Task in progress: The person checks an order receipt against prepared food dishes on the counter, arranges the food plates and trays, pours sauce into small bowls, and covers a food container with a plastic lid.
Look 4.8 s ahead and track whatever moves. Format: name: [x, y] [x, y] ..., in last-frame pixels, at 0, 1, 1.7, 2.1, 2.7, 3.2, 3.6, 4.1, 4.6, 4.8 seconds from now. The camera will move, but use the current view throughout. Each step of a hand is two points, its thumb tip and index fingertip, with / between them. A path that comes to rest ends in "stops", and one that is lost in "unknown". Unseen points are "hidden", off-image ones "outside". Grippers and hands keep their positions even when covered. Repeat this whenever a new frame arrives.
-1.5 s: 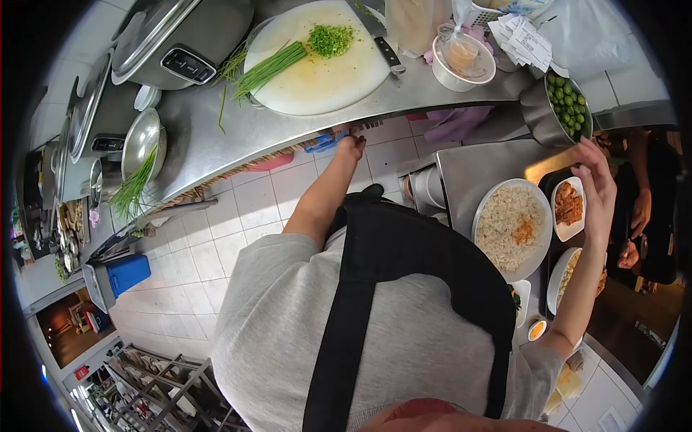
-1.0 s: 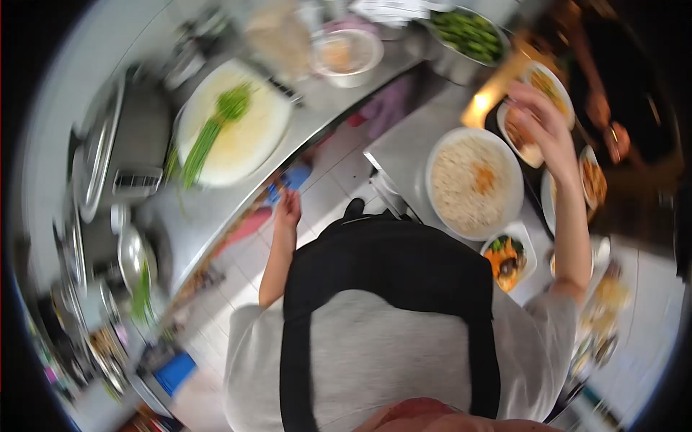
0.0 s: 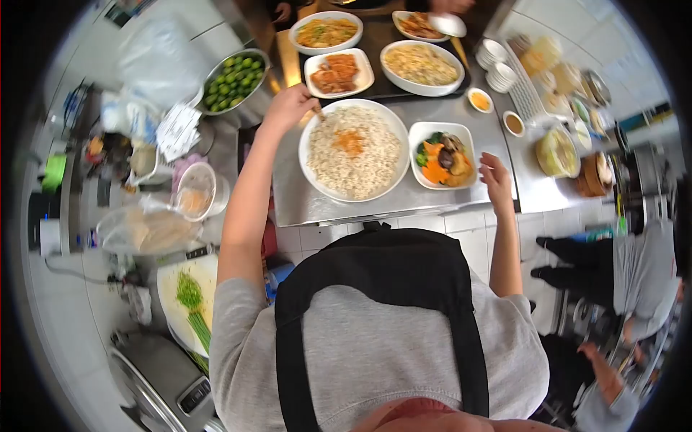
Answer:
clear round plastic lid: hidden hidden hidden hidden [183, 350] [167, 335] [145, 357] [215, 392] [230, 405] [235, 411]
small white dish of brown sauce: [514, 123] [514, 123] [514, 123] [514, 123] [514, 123] [514, 123] [514, 123] [508, 121] [453, 93] [421, 99]
left hand: [313, 103]/[305, 97] [304, 174]/[296, 155] [355, 190]/[362, 187] [455, 233]/[454, 224] [194, 349]/[191, 347] [178, 345]/[176, 345] [165, 362]/[159, 361] [244, 398]/[238, 398] [261, 410]/[253, 409] [265, 417]/[260, 416]
right hand: [482, 165]/[482, 154] [497, 184]/[493, 180] [552, 214]/[550, 213] [492, 233]/[495, 231] [475, 224]/[475, 222] [443, 248]/[446, 247] [483, 210]/[479, 208] [509, 132]/[506, 108] [461, 108]/[452, 83] [427, 114]/[421, 90]

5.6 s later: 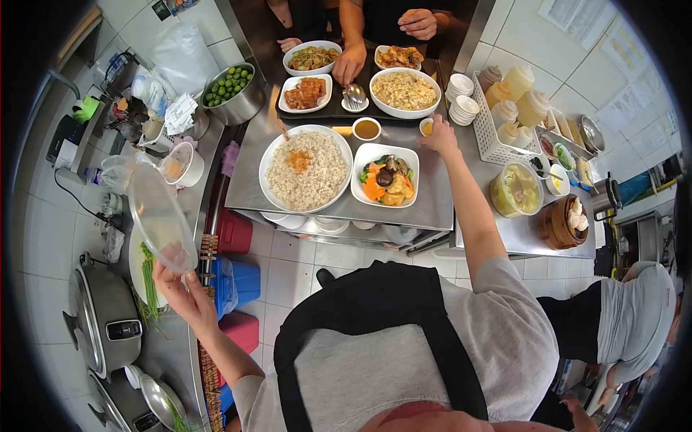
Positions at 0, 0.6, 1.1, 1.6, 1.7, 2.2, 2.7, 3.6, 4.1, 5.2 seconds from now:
clear round plastic lid: [161, 217] [184, 221] [227, 206] [488, 218] [499, 221] [527, 253] [496, 221] [547, 207] [538, 193] [522, 187]
small white dish of yellow sauce: [429, 127] [408, 131] [397, 131] [405, 131] [405, 131] [405, 131] hidden hidden hidden hidden
left hand: [185, 269]/[178, 259] [205, 267]/[197, 259] [240, 261]/[234, 251] [455, 217]/[463, 211] [472, 225]/[476, 216] [501, 236]/[502, 233] [477, 240]/[472, 234] [510, 237]/[514, 216] [484, 211]/[482, 198] [520, 183]/[518, 162]
right hand: [421, 141]/[436, 119] [408, 141]/[420, 124] [405, 136]/[415, 123] [509, 211]/[506, 203] [521, 223]/[519, 216] [548, 272]/[545, 252] [515, 246]/[513, 235] [559, 219]/[562, 207] [556, 202]/[558, 196] [529, 183]/[537, 168]

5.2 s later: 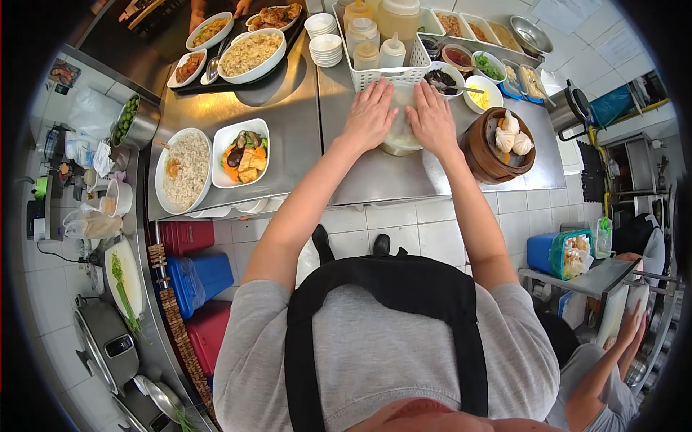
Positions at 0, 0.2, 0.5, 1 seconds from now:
clear round plastic lid: [402, 114] [404, 115] [404, 114] [367, 123]
clear plastic tub of soup: [402, 125] [402, 125] [403, 121] [367, 130]
left hand: [396, 110]/[389, 85] [398, 110]/[395, 84] [377, 106]/[370, 90] [338, 126]/[333, 117]
right hand: [411, 106]/[421, 84] [417, 105]/[429, 83] [437, 114]/[439, 104] [401, 126]/[408, 111]

